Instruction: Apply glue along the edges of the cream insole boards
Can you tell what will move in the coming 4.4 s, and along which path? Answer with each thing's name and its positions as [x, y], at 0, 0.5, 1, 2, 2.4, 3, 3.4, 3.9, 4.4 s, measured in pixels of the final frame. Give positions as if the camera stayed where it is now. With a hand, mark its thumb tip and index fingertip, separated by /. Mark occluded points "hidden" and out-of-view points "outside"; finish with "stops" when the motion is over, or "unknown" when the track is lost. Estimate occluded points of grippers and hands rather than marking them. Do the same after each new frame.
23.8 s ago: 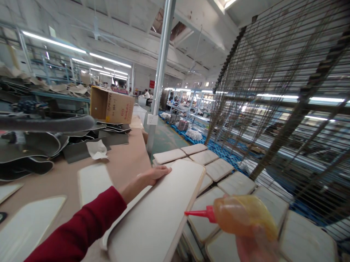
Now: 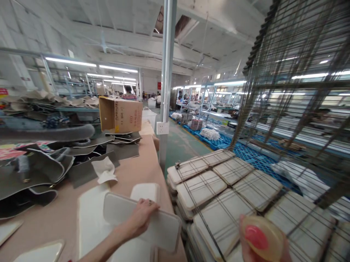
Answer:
glue bottle with red nozzle: hidden [271, 210] [270, 221] [264, 219] [269, 222] [275, 223] [272, 222] [271, 230] [275, 246]
cream insole board: [143, 221] [167, 260] outside outside outside [159, 261] [158, 260] outside outside
left hand: [149, 216]/[159, 210] [186, 226]/[178, 225] [200, 256]/[194, 245] [197, 259]/[195, 251] [187, 243]/[185, 236] [181, 221]/[170, 216] [181, 216]/[169, 214] [178, 212]/[168, 212] [171, 209]/[163, 211]

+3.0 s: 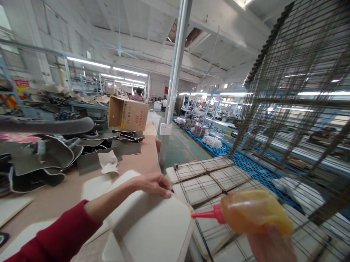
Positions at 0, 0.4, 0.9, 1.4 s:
glue bottle with red nozzle: [252, 213] [249, 213] [248, 218] [246, 226]
left hand: [173, 199]/[164, 198] [174, 196]/[164, 197] [172, 194]/[163, 196] [166, 192]/[159, 194]
right hand: [258, 217]/[258, 200] [257, 217]/[255, 200] [258, 221]/[252, 204] [265, 231]/[246, 202]

